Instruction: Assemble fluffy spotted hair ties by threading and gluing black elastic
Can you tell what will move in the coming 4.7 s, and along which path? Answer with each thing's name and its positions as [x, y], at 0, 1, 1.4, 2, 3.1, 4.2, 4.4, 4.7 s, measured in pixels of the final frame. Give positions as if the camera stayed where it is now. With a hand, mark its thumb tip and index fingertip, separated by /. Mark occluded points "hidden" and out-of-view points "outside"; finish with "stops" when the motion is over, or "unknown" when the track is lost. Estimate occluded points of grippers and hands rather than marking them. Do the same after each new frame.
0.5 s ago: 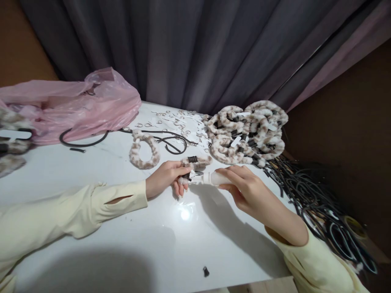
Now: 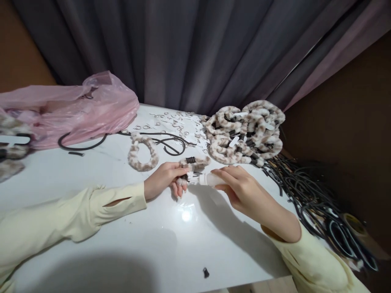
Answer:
white glue bottle: [211, 180] [276, 162] [269, 167] stops
left hand: [192, 169]/[186, 178] [194, 170]/[187, 179] [196, 172]/[189, 180] [195, 170]/[189, 179] [183, 161]/[186, 170] [193, 162]/[189, 170] stops
right hand: [221, 183]/[212, 178] [270, 161]/[270, 158] [257, 170]/[262, 163] [208, 183]/[204, 180] [196, 180]/[197, 188] [197, 180]/[196, 186] [199, 181]/[195, 184] [198, 182]/[193, 176]

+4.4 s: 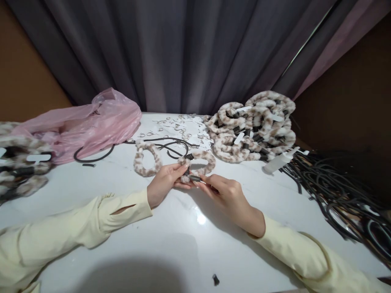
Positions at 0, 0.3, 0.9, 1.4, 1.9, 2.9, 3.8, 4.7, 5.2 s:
fluffy spotted hair tie with black wraps: [197, 166] [197, 165] [195, 163] [194, 162] [190, 161] [192, 166] [192, 168] [192, 170] [194, 180]
pink thread snips: [201, 180] [198, 178] [197, 176] [192, 175] [191, 175] [187, 174] [199, 175] [199, 175] [222, 163]
left hand: [193, 164]/[194, 173] [192, 164]/[192, 173] [189, 160]/[188, 168] [188, 162]/[183, 170] [187, 160]/[187, 166] [180, 165]/[183, 171] [186, 166]/[190, 171] [190, 166]/[191, 173] [190, 176]/[189, 176]
right hand: [202, 184]/[200, 186] [202, 185]/[198, 179] [194, 177]/[197, 187] [195, 180]/[194, 183] [192, 178]/[194, 182] [190, 177]/[192, 182] [197, 178]/[199, 186] [196, 177]/[202, 187] [216, 164]/[221, 168]

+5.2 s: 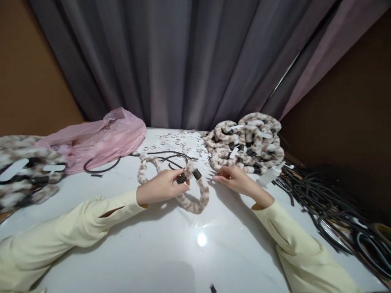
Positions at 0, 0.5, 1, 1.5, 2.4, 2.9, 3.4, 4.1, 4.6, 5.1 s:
fluffy spotted hair tie with black wraps: [192, 190] [193, 201] [186, 213] [190, 200] [192, 198] [176, 210] [174, 212] [254, 125] hidden hidden
pink thread snips: [219, 175] [218, 180] [217, 184] stops
left hand: [189, 186]/[189, 186] [185, 190]/[186, 185] [189, 194]/[193, 190] [191, 191]/[195, 163] [183, 196]/[180, 210] [178, 185]/[167, 191] [181, 189]/[167, 197] [183, 182]/[166, 196] [147, 187]/[151, 223] unknown
right hand: [213, 176]/[218, 180] [208, 173]/[202, 182] [195, 201]/[203, 204] [202, 186]/[203, 195] [194, 181]/[195, 207] [192, 187]/[202, 210] [192, 187]/[204, 205] [253, 123]/[253, 117] [161, 227]/[157, 201] [155, 187]/[162, 200]

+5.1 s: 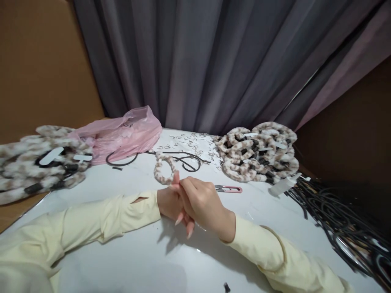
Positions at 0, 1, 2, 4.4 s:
black elastic cord: [192, 170] [192, 170] [192, 170] [253, 226]
right hand: [178, 184]/[182, 197] [177, 184]/[183, 189] [224, 183]/[222, 182] [244, 171]/[238, 174]

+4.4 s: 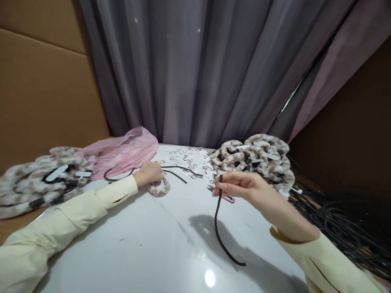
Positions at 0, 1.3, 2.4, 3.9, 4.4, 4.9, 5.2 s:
fluffy spotted hair tie: [159, 185] [153, 181] [153, 181] [153, 181] [160, 180] [193, 180] [179, 197]
black elastic cord: [219, 237] [252, 267] [253, 273] [186, 181] [176, 182] [228, 203] [202, 186]
left hand: [164, 172]/[160, 173] [202, 223]/[201, 213] [216, 253]/[220, 224] unknown
right hand: [218, 183]/[216, 186] [209, 231]/[205, 237] [213, 255]/[224, 263] [167, 170]/[171, 172] [164, 165]/[164, 166] [204, 167]/[204, 166] [184, 197]/[183, 196]

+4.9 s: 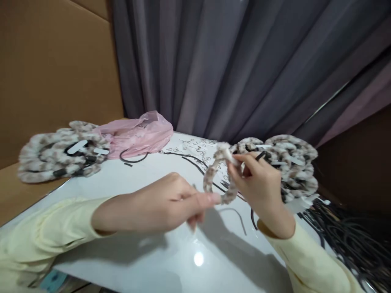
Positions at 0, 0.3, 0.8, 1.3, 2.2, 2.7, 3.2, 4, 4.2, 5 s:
fluffy spotted hair tie: [222, 175] [202, 190] [194, 197] [200, 190] [192, 192] [203, 191] [203, 187] [201, 191] [198, 195] [192, 197]
black elastic cord: [253, 203] [223, 182] [235, 218] [229, 185] [240, 219] [229, 191] [235, 225] [238, 228] [238, 231] [238, 238]
left hand: [211, 186]/[202, 212] [206, 180]/[208, 192] [205, 196]/[203, 193] [205, 189]/[199, 195] [195, 199]/[206, 205] [193, 186]/[202, 191] [195, 190]/[215, 193] [207, 198]/[201, 203] [202, 205]/[202, 210] [196, 212]/[198, 218]
right hand: [230, 163]/[229, 161] [205, 191]/[204, 189] [211, 190]/[205, 185] [215, 192]/[210, 189] [212, 192]/[206, 194] [217, 193]/[211, 190] [220, 183]/[212, 183] [207, 185]/[209, 197] [204, 190]/[210, 202] [200, 196]/[205, 207]

